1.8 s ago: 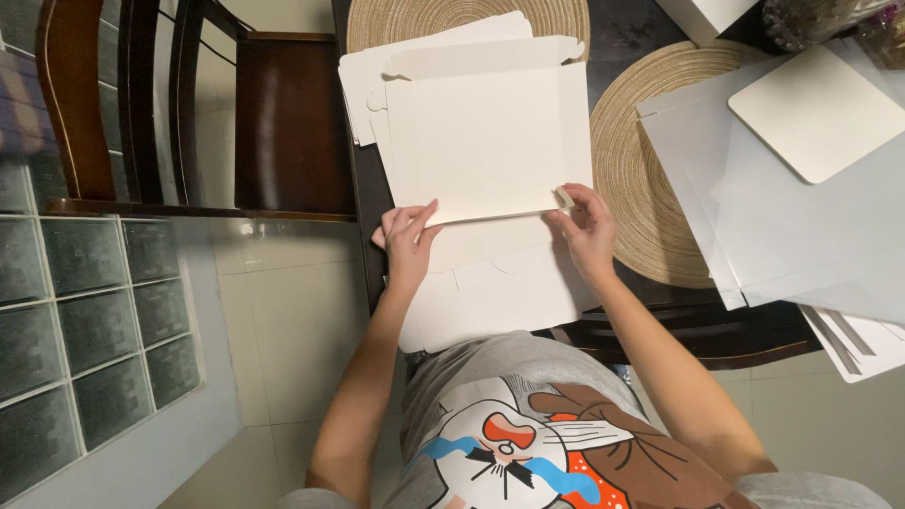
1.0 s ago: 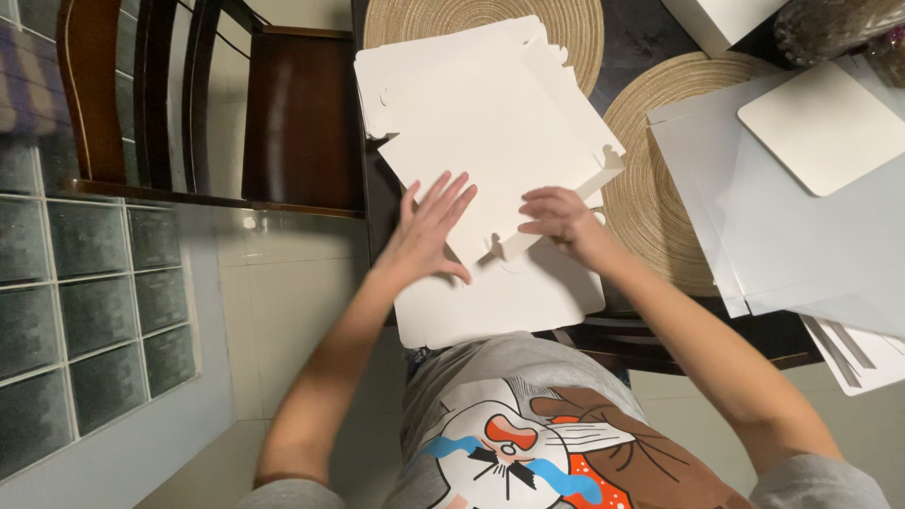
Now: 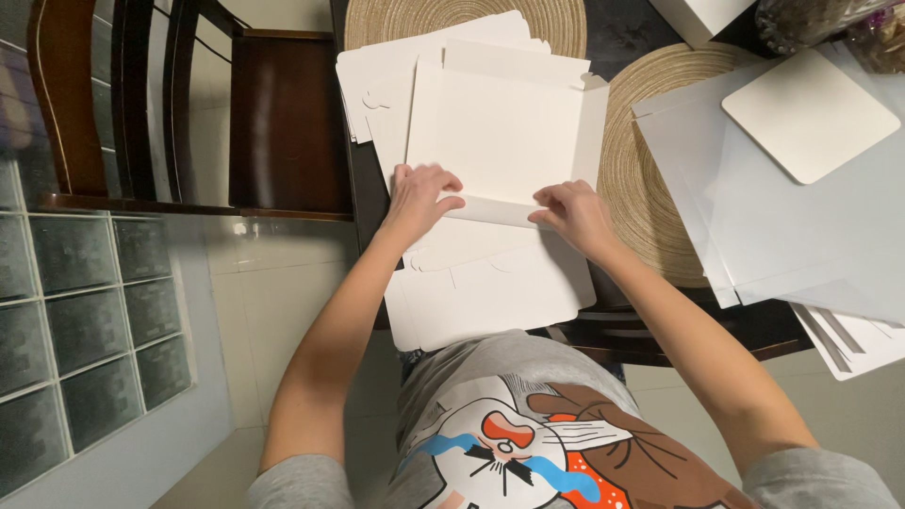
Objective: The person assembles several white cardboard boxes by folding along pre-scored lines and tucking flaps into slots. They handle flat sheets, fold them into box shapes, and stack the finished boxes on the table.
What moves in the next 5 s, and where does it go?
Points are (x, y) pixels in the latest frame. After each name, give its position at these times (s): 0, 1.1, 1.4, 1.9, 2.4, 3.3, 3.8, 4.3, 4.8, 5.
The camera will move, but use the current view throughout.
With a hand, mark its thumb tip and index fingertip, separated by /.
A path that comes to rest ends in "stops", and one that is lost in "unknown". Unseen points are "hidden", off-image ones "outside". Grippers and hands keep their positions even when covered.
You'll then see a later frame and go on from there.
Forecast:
left hand: (463, 205)/(455, 192) (417, 222)/(415, 193) (434, 205)/(420, 193) (443, 207)/(433, 205) (446, 206)/(438, 204) (495, 226)/(487, 199) (544, 209)/(544, 213) (547, 213)/(535, 215) (537, 220)/(536, 213) (522, 218)/(523, 217)
right hand: (532, 220)/(542, 201) (477, 218)/(459, 198) (480, 219)/(459, 207) (480, 217)/(457, 207) (482, 219)/(449, 202) (603, 216)/(585, 194) (579, 224)/(585, 223) (571, 224)/(580, 222) (558, 219)/(562, 220) (559, 222)/(559, 212)

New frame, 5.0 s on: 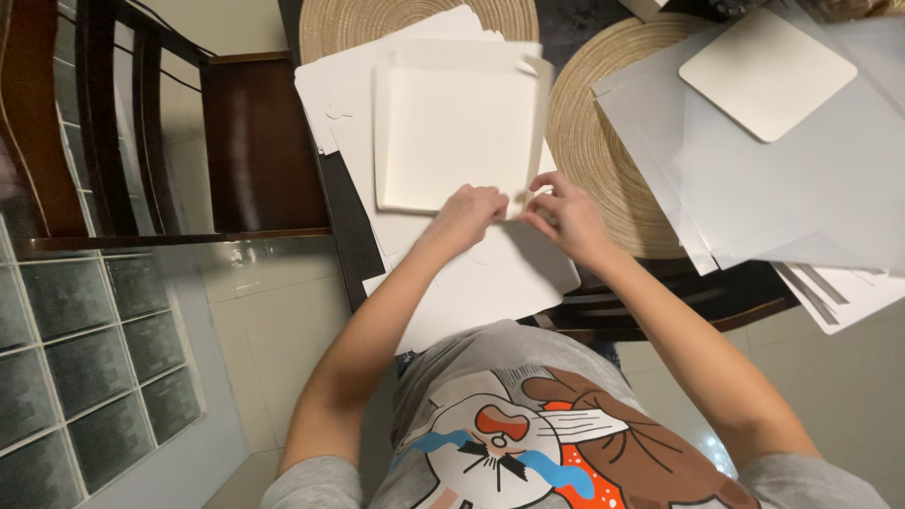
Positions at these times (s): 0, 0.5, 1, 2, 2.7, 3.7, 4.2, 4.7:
left hand: (495, 216)/(496, 215) (418, 172)/(424, 164) (429, 231)/(421, 229) (433, 219)/(424, 215) (435, 210)/(424, 195) (495, 187)/(491, 192) (495, 196)/(491, 199) (484, 196)/(487, 196)
right hand: (531, 216)/(530, 206) (543, 190)/(516, 186) (467, 212)/(463, 205) (463, 211)/(446, 207) (531, 212)/(529, 182) (533, 204)/(533, 206) (518, 206)/(519, 207) (504, 207)/(500, 200)

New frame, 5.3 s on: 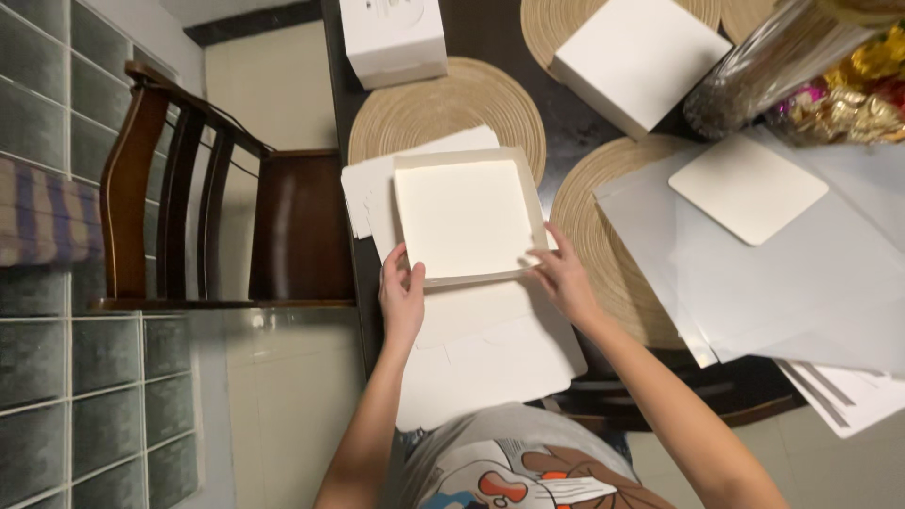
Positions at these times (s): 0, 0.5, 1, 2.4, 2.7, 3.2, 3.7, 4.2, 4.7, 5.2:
shallow square white cardboard box: (467, 216) (646, 47) (644, 63) stops
stack of square white box blanks: (474, 305) (474, 305) (474, 305) (593, 177) (523, 201) (489, 236) hidden hidden hidden hidden
stack of large white box blanks: (484, 370) (484, 370) (484, 370) (363, 247) (241, 240) (308, 222) (463, 227) (492, 358) stops
deep rectangular white cardboard box: hidden hidden hidden (362, 240) (240, 232) (308, 214) (464, 223) (469, 223) stops
left hand: (421, 265)/(405, 248) (558, 172)/(556, 147) (426, 259)/(402, 245) (314, 242)/(295, 236) (175, 254)/(159, 233) (240, 199)/(215, 166) (415, 213)/(398, 199) (499, 319)/(463, 256) (414, 299)/(394, 279) (366, 317)/(385, 282)
right hand: (529, 272)/(532, 262) (649, 130)/(634, 129) (597, 205)/(596, 198) (658, 216)/(663, 192) (595, 219)/(591, 201) (560, 230)/(562, 220) (530, 244)/(536, 225) (494, 302)/(510, 246) (599, 251)/(633, 218) (604, 272)/(575, 240)

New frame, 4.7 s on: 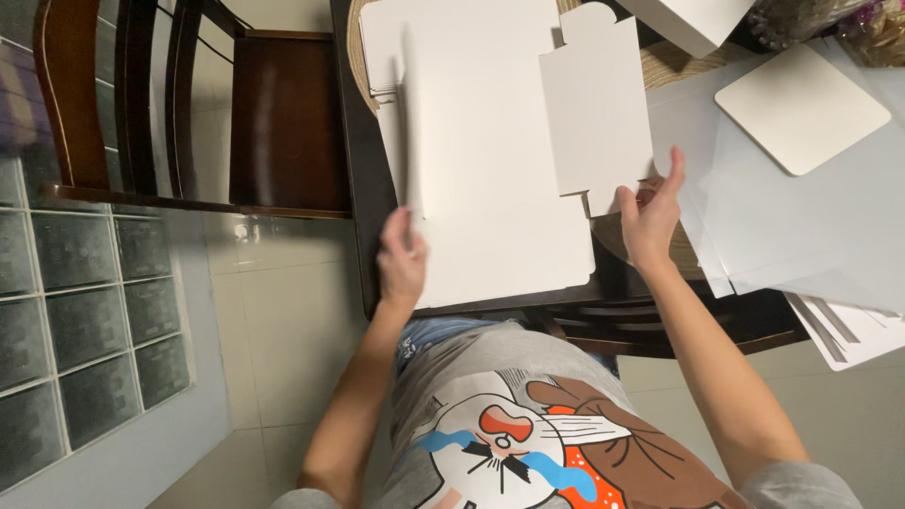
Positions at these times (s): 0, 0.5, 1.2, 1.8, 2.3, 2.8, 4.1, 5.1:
left hand: (418, 229)/(397, 206) (365, 246)/(386, 209) (389, 211)/(361, 194) (383, 136)/(380, 81) (384, 127)/(363, 64) (405, 121)/(374, 108) (430, 94)/(397, 48) (443, 254)/(407, 229)
right hand: (624, 188)/(668, 152) (623, 211)/(597, 175) (609, 167)/(598, 147) (588, 99)/(580, 40) (586, 94)/(582, 18) (565, 85)/(588, 86) (527, 61)/(528, 29) (558, 241)/(597, 210)

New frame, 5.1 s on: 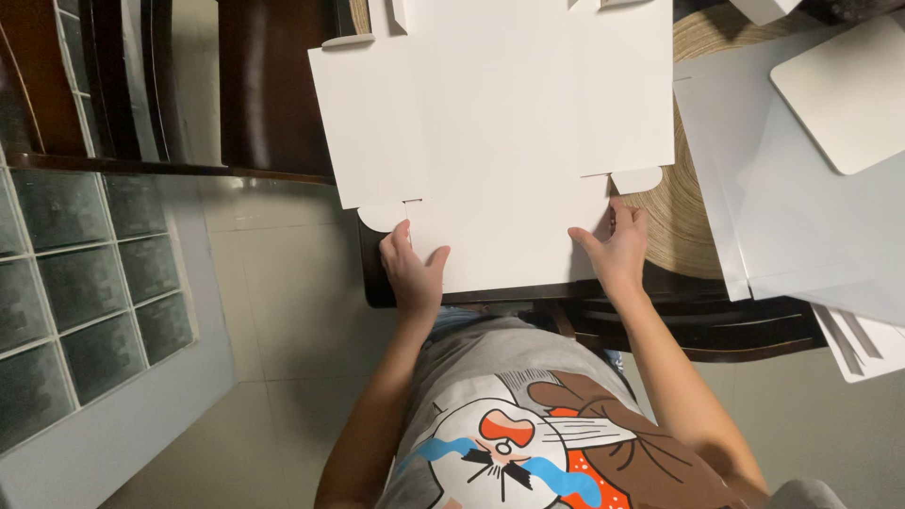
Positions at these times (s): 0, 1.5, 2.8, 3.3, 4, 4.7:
deep rectangular white cardboard box: (495, 113) (489, 117) (498, 144) (498, 160) (490, 120) (477, 161)
left hand: (444, 247)/(406, 219) (441, 265)/(444, 237) (417, 44)/(403, 29) (392, 80)/(403, 69) (564, 274)/(590, 227) (434, 200)/(444, 181)
right hand: (569, 236)/(614, 204) (587, 261)/(553, 198) (566, 9)/outside (588, 49)/(581, 45) (672, 195)/(638, 170) (585, 187)/(606, 170)

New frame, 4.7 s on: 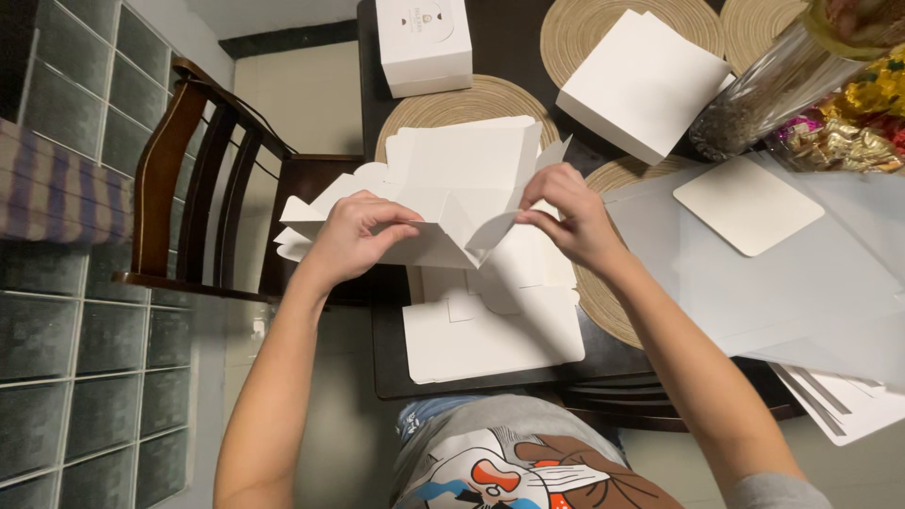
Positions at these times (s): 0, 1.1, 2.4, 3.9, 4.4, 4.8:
deep rectangular white cardboard box: (441, 205) (435, 207) (467, 210) (482, 201) (496, 201) (503, 195)
left hand: (412, 232)/(419, 219) (405, 218)/(407, 205) (411, 324)/(401, 280) (498, 302)/(531, 245) (405, 266)/(402, 196) (413, 270)/(414, 265)
right hand: (518, 222)/(530, 209) (500, 232)/(510, 208) (573, 247)/(574, 236) (518, 269)/(514, 257) (603, 251)/(593, 249) (513, 278)/(512, 250)

